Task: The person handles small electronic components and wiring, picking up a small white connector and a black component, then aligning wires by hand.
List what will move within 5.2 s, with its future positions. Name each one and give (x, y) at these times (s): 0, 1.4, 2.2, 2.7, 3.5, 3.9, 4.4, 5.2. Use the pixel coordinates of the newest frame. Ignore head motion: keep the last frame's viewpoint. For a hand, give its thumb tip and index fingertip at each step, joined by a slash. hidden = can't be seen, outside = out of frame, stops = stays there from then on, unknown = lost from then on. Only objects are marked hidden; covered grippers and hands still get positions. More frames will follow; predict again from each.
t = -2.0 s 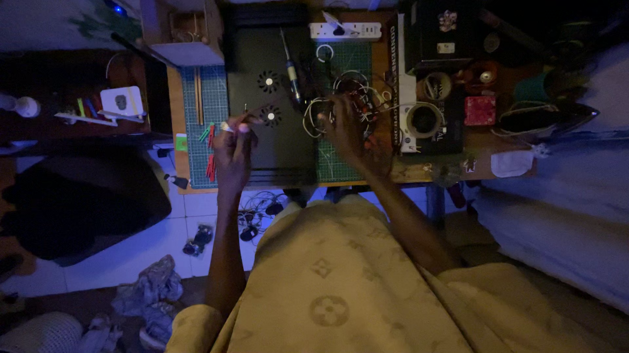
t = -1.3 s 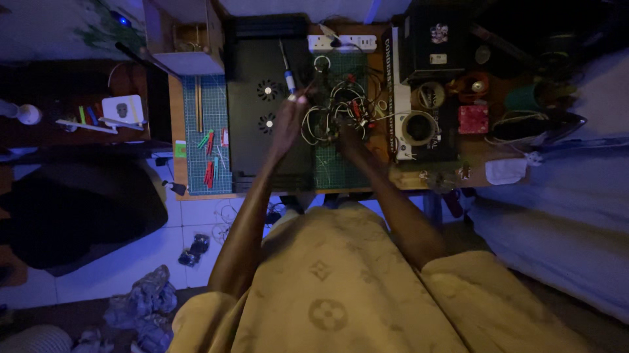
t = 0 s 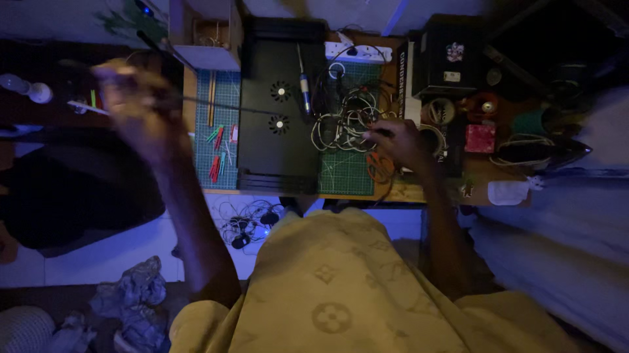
black cable with red and silver plugs: (260, 112) (268, 109) (268, 150) (289, 127) (283, 131) (282, 132) (281, 140) (270, 130)
left hand: (100, 76)/(131, 76) (247, 112)/(259, 132) (245, 124)/(256, 128) (270, 140)/(272, 137) (267, 121)/(279, 135) (269, 117)/(279, 128) (267, 129)/(273, 131) (255, 129)/(267, 133)
right hand: (368, 137)/(370, 132) (287, 119)/(280, 95) (290, 139)/(289, 136) (315, 107)/(310, 119) (288, 136)/(290, 115) (286, 141)/(284, 133) (289, 147)/(286, 138) (289, 124)/(284, 121)

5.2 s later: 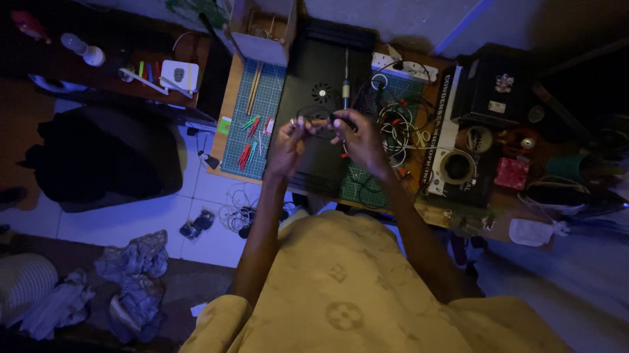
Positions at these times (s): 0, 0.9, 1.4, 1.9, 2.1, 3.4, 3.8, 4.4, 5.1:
black cable with red and silver plugs: (316, 124) (327, 141) (323, 137) (328, 131) (323, 134) (316, 135) (249, 114) (279, 116) (304, 121)
left hand: (301, 120)/(312, 126) (318, 134)/(314, 148) (304, 116)/(310, 138) (319, 124)/(327, 136) (320, 132)/(325, 143) (303, 115)/(306, 134) (183, 86)/(202, 96) (232, 102)/(247, 113) (291, 122)/(294, 141)
right hand: (337, 122)/(332, 118) (368, 109)/(344, 130) (339, 137)/(332, 137) (337, 125)/(340, 119) (323, 139)/(321, 127) (346, 123)/(334, 124) (375, 148)/(373, 148) (351, 145)/(361, 137) (323, 121)/(315, 113)

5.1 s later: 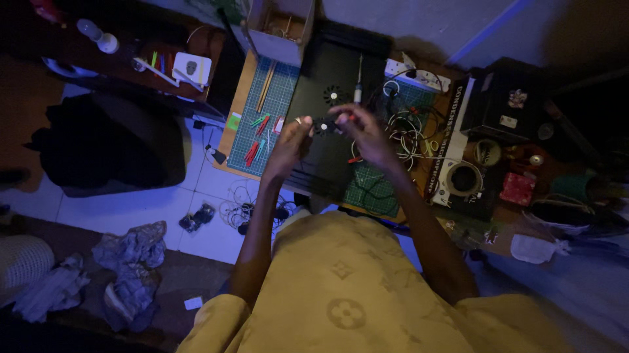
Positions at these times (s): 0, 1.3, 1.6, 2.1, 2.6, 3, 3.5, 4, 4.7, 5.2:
black cable with red and silver plugs: (320, 118) (314, 114) (318, 123) (315, 120) (315, 119) (324, 122) (308, 115) (325, 139) (318, 138) (307, 124)
left hand: (308, 118)/(309, 137) (294, 110)/(302, 130) (301, 114)/(306, 133) (294, 112)/(298, 132) (295, 112)/(305, 130) (304, 115)/(315, 132) (278, 118)/(295, 127) (316, 133)/(319, 135) (306, 121)/(310, 136) (293, 113)/(295, 128)
right hand: (340, 119)/(333, 111) (339, 126)/(334, 121) (331, 134)/(326, 129) (336, 143)/(340, 146) (332, 137)/(327, 137) (330, 132)/(334, 121) (333, 131)/(329, 133) (334, 144)/(333, 138) (335, 143)/(336, 144) (368, 137)/(358, 124)

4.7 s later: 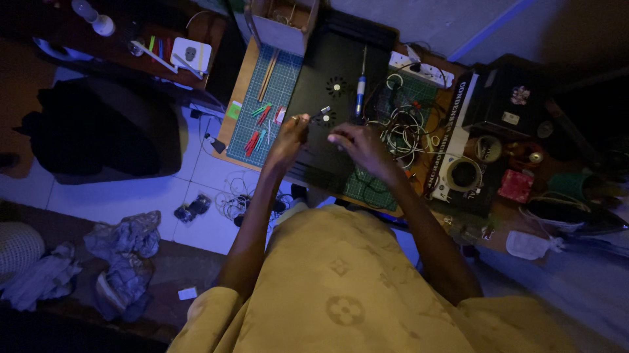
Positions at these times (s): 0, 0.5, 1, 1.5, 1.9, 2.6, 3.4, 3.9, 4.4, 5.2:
black cable with red and silver plugs: (316, 133) (306, 119) (311, 130) (330, 141) (329, 140) (309, 135) (327, 148) (329, 149) (327, 145) (307, 134)
left hand: (305, 115)/(309, 131) (292, 107)/(294, 122) (303, 114)/(305, 120) (324, 128)/(326, 133) (321, 131)/(322, 134) (292, 132)/(299, 144) (316, 123)/(318, 123) (319, 129)/(322, 132) (326, 145)/(324, 150) (273, 130)/(289, 138)
right hand: (334, 138)/(335, 140) (368, 132)/(358, 120) (331, 146)/(346, 144) (332, 143)/(329, 144) (349, 131)/(335, 137) (395, 103)/(393, 102) (339, 135)/(328, 139) (344, 134)/(333, 137) (337, 143)/(331, 144) (335, 127)/(325, 128)

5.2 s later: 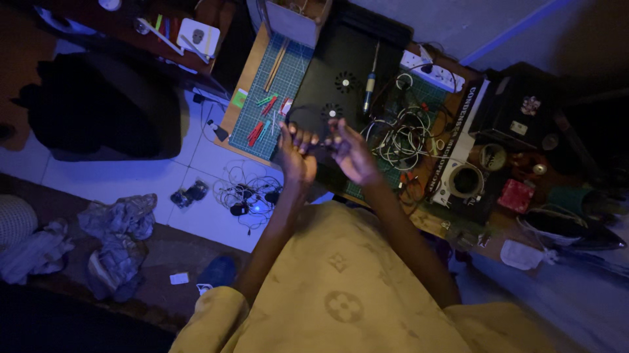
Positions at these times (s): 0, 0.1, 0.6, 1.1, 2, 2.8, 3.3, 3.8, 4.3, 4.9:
black cable with red and silver plugs: (314, 129) (312, 122) (298, 133) (311, 132) (337, 160) (333, 161) (336, 153) (319, 143) (317, 123) (310, 121)
left hand: (280, 124)/(296, 133) (277, 119)/(292, 129) (265, 129)/(276, 143) (285, 121)/(295, 131) (322, 131)/(324, 147) (309, 136)/(316, 151) (319, 136)/(324, 151) (307, 122)/(318, 140) (285, 123)/(304, 125) (281, 114)/(294, 124)
right hand: (344, 125)/(332, 125) (358, 119)/(344, 122) (408, 104)/(403, 107) (331, 141)/(336, 145) (360, 129)/(350, 135) (346, 130)/(326, 154) (340, 127)/(332, 130) (325, 151)/(323, 157) (351, 122)/(339, 128) (391, 137)/(379, 147)

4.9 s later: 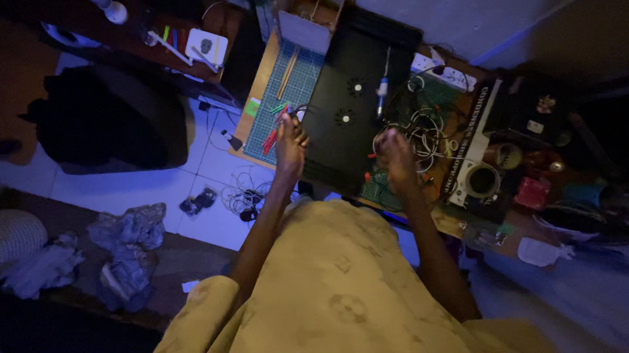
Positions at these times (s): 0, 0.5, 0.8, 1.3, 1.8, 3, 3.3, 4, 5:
black cable with red and silver plugs: (311, 122) (344, 153) (353, 160) (358, 155) (338, 128) (343, 137) (342, 142) (331, 140) (351, 145)
left hand: (282, 116)/(295, 125) (332, 125)/(338, 141) (344, 135)/(345, 151) (350, 137)/(350, 152) (322, 119)/(332, 126) (326, 120)/(337, 133) (325, 123)/(333, 137) (308, 123)/(316, 137) (342, 133)/(347, 146)
right hand: (392, 135)/(381, 146) (357, 149)/(361, 156) (366, 155)/(356, 151) (372, 140)/(361, 140) (430, 98)/(420, 98) (365, 135)/(350, 140) (377, 132)/(363, 134) (378, 123)/(374, 129) (364, 145)/(356, 150)

